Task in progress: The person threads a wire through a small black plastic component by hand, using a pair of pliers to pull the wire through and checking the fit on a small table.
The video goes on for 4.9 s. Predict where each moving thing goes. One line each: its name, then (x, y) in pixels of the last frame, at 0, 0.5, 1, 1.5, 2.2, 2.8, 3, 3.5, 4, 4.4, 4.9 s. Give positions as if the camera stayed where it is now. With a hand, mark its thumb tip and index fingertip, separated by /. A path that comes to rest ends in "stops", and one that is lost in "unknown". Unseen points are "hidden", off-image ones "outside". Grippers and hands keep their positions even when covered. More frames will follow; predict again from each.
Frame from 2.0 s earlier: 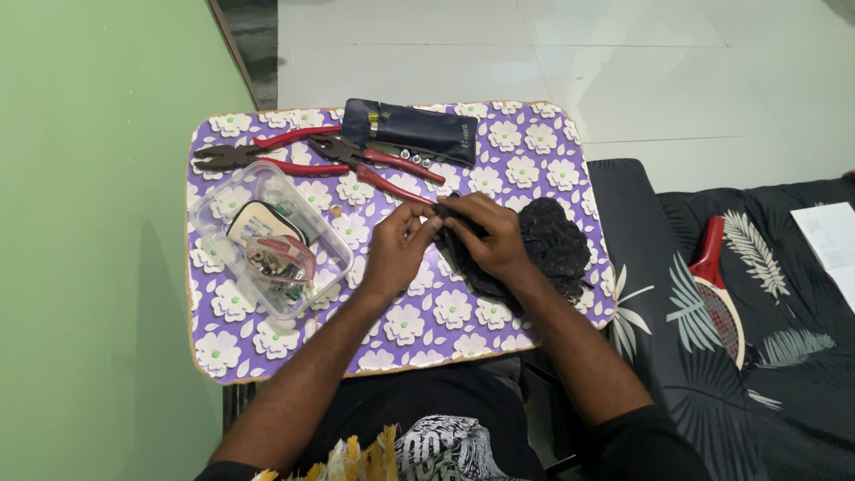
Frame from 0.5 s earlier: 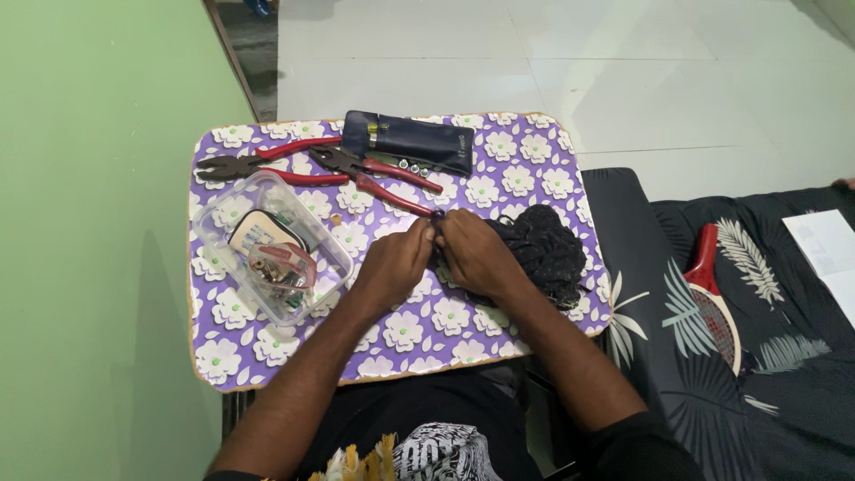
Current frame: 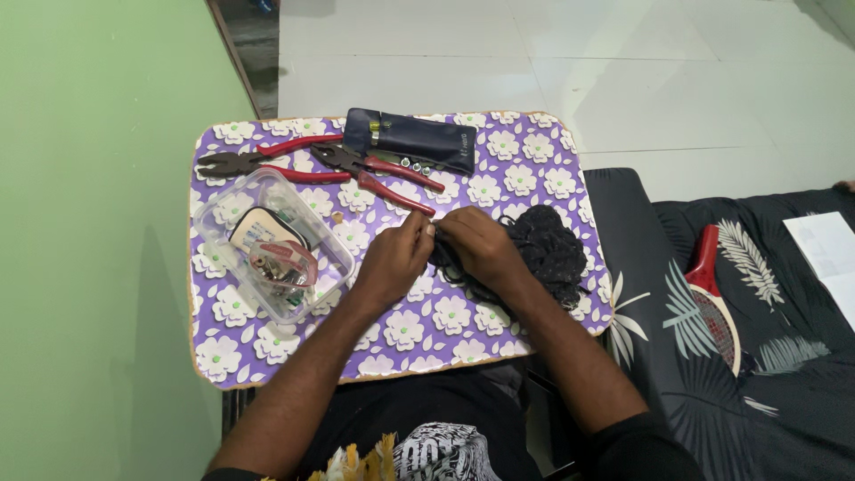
right hand: (442, 234)/(442, 223) (450, 228)/(444, 208) (459, 221)/(457, 209) (447, 230)/(447, 216) (446, 228)/(450, 214) (442, 240)/(445, 229) (450, 236)/(447, 227) (448, 234)/(451, 224) (443, 239)/(447, 229) (456, 221)/(454, 206) (444, 239)/(445, 226)

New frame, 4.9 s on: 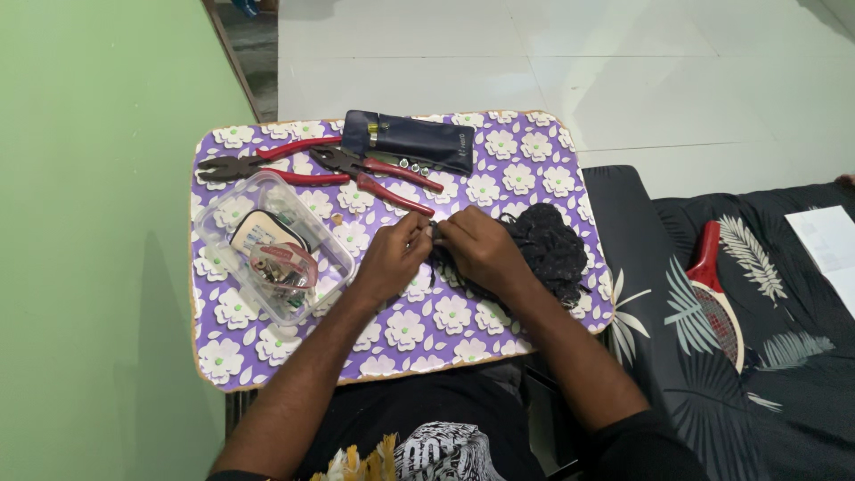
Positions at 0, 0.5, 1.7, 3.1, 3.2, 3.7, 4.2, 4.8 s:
black stringy rag: (528, 254) (527, 253) (528, 251) (510, 257) stops
small metal bolt: (432, 226) (426, 222) (401, 205) (422, 216) (422, 215) (422, 210) (428, 212) (432, 219)
left hand: (429, 232)/(426, 233) (418, 220)/(417, 235) (386, 208)/(403, 207) (406, 211)/(426, 214) (406, 210)/(425, 213) (406, 208)/(422, 211) (418, 210)/(427, 215) (426, 220)/(430, 217)
right hand: (441, 239)/(441, 227) (449, 230)/(446, 219) (420, 260)/(424, 239) (485, 402)/(468, 389) (485, 401)/(470, 388) (447, 224)/(449, 208) (440, 217)/(437, 201) (446, 218)/(442, 204)

